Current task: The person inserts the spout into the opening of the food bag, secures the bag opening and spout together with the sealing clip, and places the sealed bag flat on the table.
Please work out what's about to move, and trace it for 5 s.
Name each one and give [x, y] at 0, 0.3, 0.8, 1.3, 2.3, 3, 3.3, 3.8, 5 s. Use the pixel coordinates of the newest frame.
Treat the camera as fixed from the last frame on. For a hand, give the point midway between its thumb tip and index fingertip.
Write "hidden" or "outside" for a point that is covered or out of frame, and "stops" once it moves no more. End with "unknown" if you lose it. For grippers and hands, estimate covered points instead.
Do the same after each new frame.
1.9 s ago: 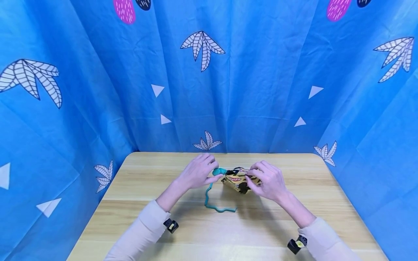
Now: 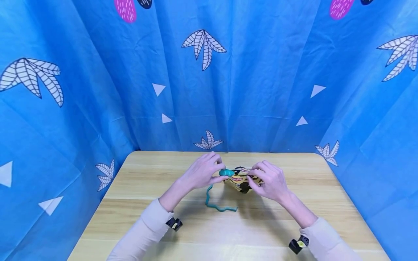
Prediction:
left hand: [223, 175] [224, 173] [224, 173] [224, 174] [226, 175] [226, 174] [226, 174] [225, 175] [214, 184]

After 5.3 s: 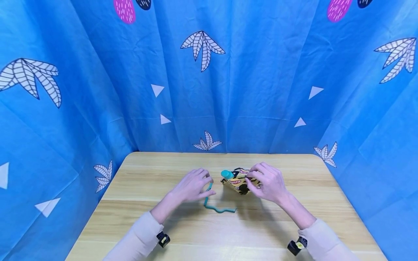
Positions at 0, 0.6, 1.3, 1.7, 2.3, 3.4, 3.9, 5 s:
teal hinged sealing clip: [210, 207] [210, 207] [214, 209] [215, 209] [214, 209] [212, 206] [212, 204] [212, 199]
left hand: [211, 189] [209, 196] [208, 204] [209, 206] [208, 206] [206, 206] [205, 206] [206, 199]

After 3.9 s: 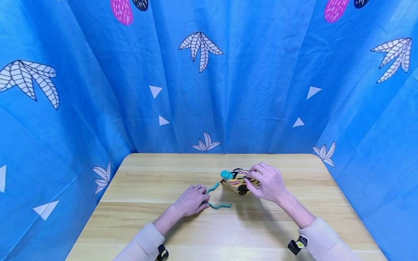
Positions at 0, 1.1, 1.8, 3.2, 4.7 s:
teal hinged sealing clip: [211, 205] [211, 199] [209, 193] [213, 185] [219, 181]
left hand: [205, 207] [205, 199] [203, 194] [207, 186] [213, 180]

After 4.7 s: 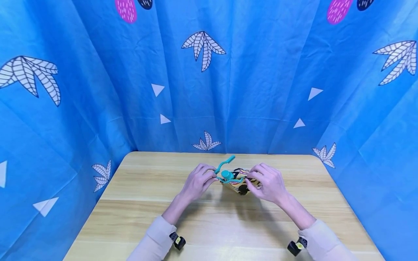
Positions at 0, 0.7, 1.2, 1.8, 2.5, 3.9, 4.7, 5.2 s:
teal hinged sealing clip: [221, 181] [223, 181] [224, 180] [224, 180] [225, 179] [230, 177] stops

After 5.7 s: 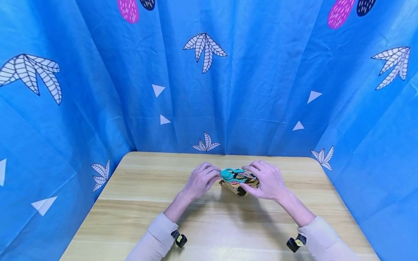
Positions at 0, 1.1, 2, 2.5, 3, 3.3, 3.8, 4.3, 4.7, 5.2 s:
left hand: [219, 177] [218, 178] [223, 180] [225, 178] stops

